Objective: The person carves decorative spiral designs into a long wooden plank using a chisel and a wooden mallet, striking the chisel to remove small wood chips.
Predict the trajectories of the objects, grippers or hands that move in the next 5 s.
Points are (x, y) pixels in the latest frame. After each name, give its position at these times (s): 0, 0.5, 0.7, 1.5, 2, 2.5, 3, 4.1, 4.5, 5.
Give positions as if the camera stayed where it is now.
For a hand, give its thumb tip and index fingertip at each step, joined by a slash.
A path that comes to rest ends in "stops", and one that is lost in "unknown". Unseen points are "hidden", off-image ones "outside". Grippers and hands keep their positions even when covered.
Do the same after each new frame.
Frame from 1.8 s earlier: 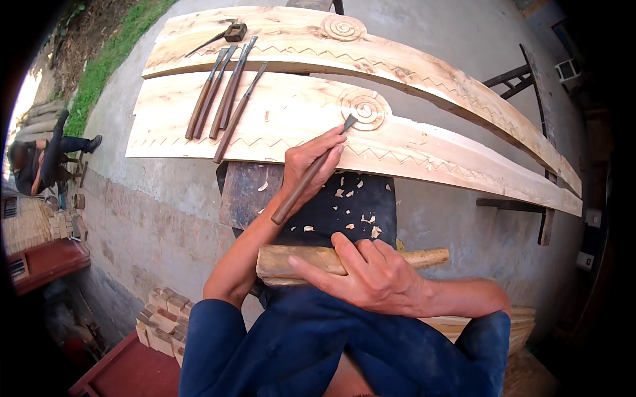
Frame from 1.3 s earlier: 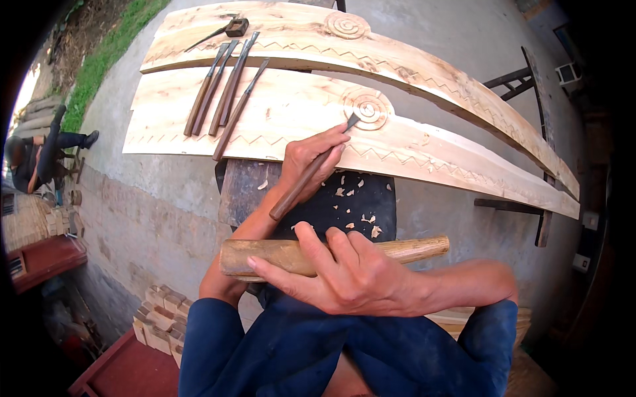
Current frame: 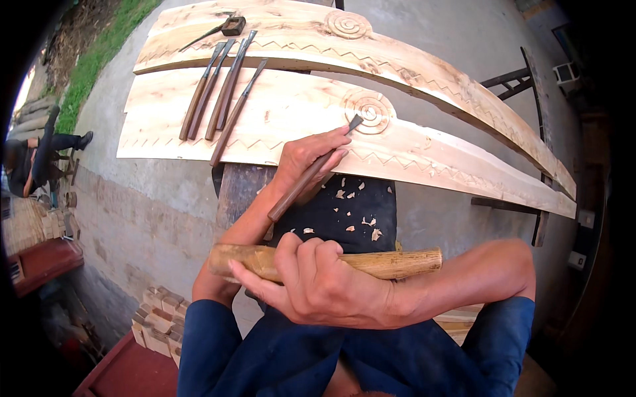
flat chisel with dark wooden handle: (316, 167) (319, 164) (335, 171) (353, 193) (364, 191) (366, 193) (372, 188) (410, 185) (411, 187) (412, 182)
wooden mallet: (318, 265) (342, 242) (382, 231) (402, 281) (391, 281) (394, 269) (397, 261) (470, 254) (459, 252) (462, 248)
left hand: (342, 151)/(347, 139) (350, 146)/(348, 129) (365, 159)/(355, 137) (381, 182)/(368, 161) (387, 174)/(376, 157) (387, 174)/(376, 155) (392, 172)/(378, 153) (430, 199)/(413, 188) (432, 199)/(414, 188) (430, 214)/(416, 191)
right hand: (293, 263)/(243, 245) (344, 249)/(305, 221) (370, 262)/(394, 209) (391, 269)/(416, 252) (385, 272)/(398, 255) (384, 258)/(399, 253) (384, 253)/(401, 249) (495, 249)/(476, 233) (488, 243)/(463, 232) (479, 237)/(466, 227)

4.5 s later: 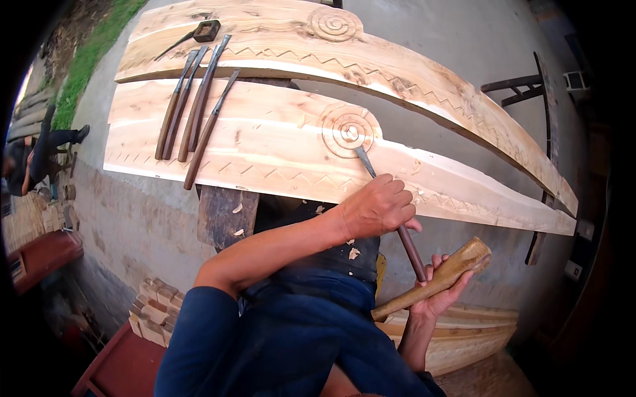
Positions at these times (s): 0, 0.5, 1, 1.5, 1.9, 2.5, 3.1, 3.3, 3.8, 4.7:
flat chisel with dark wooden handle: (393, 213) (394, 208) (393, 209) (392, 208) (397, 207) (401, 206) (399, 206) (399, 207) (398, 204) (411, 206)
wooden mallet: (441, 278) (444, 274) (448, 284) (441, 305) (408, 291) (412, 308) (394, 304) (409, 313) (395, 303) (411, 299)
left hand: (414, 227)/(396, 216) (410, 245)/(398, 218) (417, 231)/(398, 218) (417, 226)/(398, 217) (421, 220)/(403, 213) (424, 218)/(406, 212) (421, 219)/(402, 212) (421, 218)/(402, 212) (420, 217)/(402, 212) (437, 218)/(416, 213)
right hand: (473, 272)/(447, 257) (463, 266)/(452, 251) (467, 269)/(459, 262) (471, 300)/(451, 289) (440, 282)/(414, 277) (448, 293)/(420, 288) (434, 286)/(401, 286) (449, 298)/(419, 293) (433, 283)/(402, 286) (447, 280)/(419, 280)

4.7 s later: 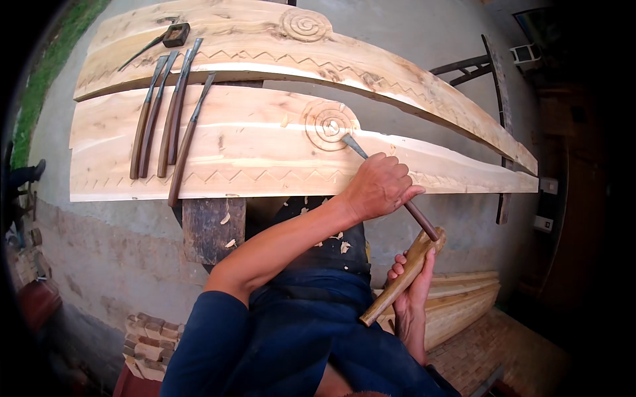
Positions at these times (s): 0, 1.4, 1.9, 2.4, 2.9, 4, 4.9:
flat chisel with dark wooden handle: (394, 187) (387, 179) (386, 177) (386, 176) (305, 176) (251, 161) (251, 160)
wooden mallet: (407, 272) (426, 253) (426, 248) (438, 238) (439, 172) (439, 177) (439, 177)
left hand: (419, 193)/(399, 192) (413, 177)/(396, 179) (411, 171)/(395, 176) (421, 184)/(393, 184) (332, 160)/(324, 137) (251, 145)/(239, 146) (247, 146)/(236, 146)
right hand: (436, 247)/(410, 253) (441, 238)/(420, 239) (441, 233)/(425, 230) (445, 222)/(437, 220) (432, 183)/(453, 163) (336, 170)/(340, 142) (326, 194)/(330, 172)

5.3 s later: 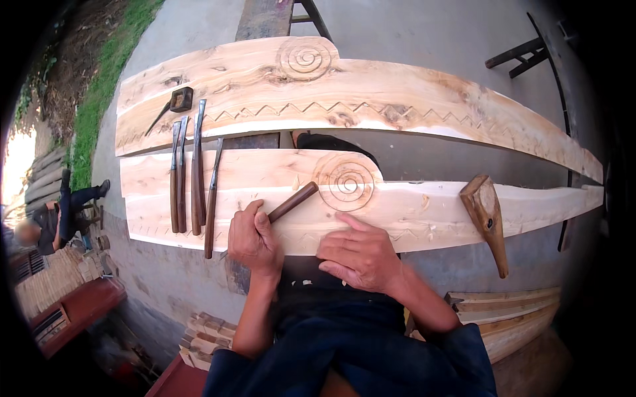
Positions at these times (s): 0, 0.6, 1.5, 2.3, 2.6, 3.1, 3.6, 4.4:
flat chisel with dark wooden handle: (268, 218) (218, 241) (137, 101) (170, 167) (287, 207) (447, 238) (440, 130) (426, 117)
wooden mallet: (486, 219) (486, 219) (486, 219) (486, 219) (486, 219) (487, 215) (515, 199) (512, 88)
left hand: (258, 208)/(259, 201) (223, 238)/(212, 225) (141, 91)/(143, 91) (180, 169)/(168, 156) (295, 206)/(283, 189) (462, 254)/(464, 228) (460, 128)/(451, 112) (444, 114)/(434, 98)
right hand: (326, 255)/(328, 234) (430, 225)/(446, 201) (371, 230)/(376, 199) (341, 285)/(339, 268) (416, 272)/(419, 258) (475, 222)/(501, 198) (533, 183)/(515, 172) (496, 81)/(500, 80)

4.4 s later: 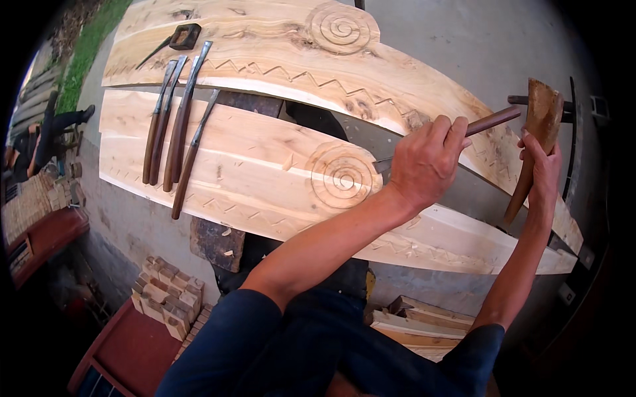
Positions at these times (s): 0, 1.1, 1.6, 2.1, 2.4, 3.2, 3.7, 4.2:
flat chisel with dark wooden handle: (447, 137) (452, 152) (453, 146) (452, 141) (445, 138) (451, 172) (454, 166) (456, 161)
wooden mallet: (537, 144) (523, 144) (527, 138) (547, 133) (545, 133) (535, 150) (532, 162) (556, 180)
left hand: (465, 141)/(463, 123) (468, 157)/(472, 136) (467, 152)/(470, 129) (466, 146)/(469, 125) (463, 142)/(462, 124) (465, 174)/(474, 157) (467, 172)/(475, 150) (469, 167)/(475, 149)
right hand: (524, 130)/(527, 129) (514, 138)/(518, 132) (517, 129)/(521, 121) (532, 131)/(539, 117) (530, 123)/(534, 110) (523, 140)/(527, 135) (520, 153)/(524, 148) (540, 172)/(549, 164)

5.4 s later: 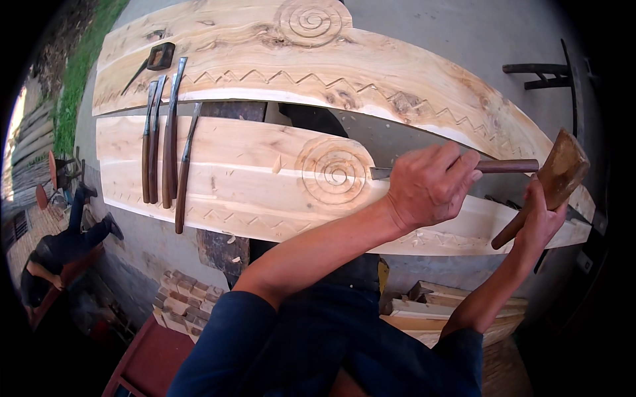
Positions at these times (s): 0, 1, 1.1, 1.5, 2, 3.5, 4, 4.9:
flat chisel with dark wooden handle: (455, 168) (440, 177) (430, 209) (347, 169) (401, 251) (261, 76) (268, 75) (278, 72)
wooden mallet: (549, 186) (522, 195) (516, 202) (498, 199) (497, 198) (365, 13) outside hidden
left hand: (472, 172)/(473, 159) (468, 180)/(458, 173) (455, 215)/(450, 198) (361, 168)/(357, 152) (410, 260)/(402, 251) (266, 72)/(277, 73) (274, 68)/(284, 72) (285, 68)/(292, 76)
right hand: (532, 176)/(541, 173) (504, 193)/(517, 179) (502, 200)/(515, 187) (481, 202)/(502, 186) (481, 200)/(504, 182) (323, 34)/outside (279, 4)/outside outside

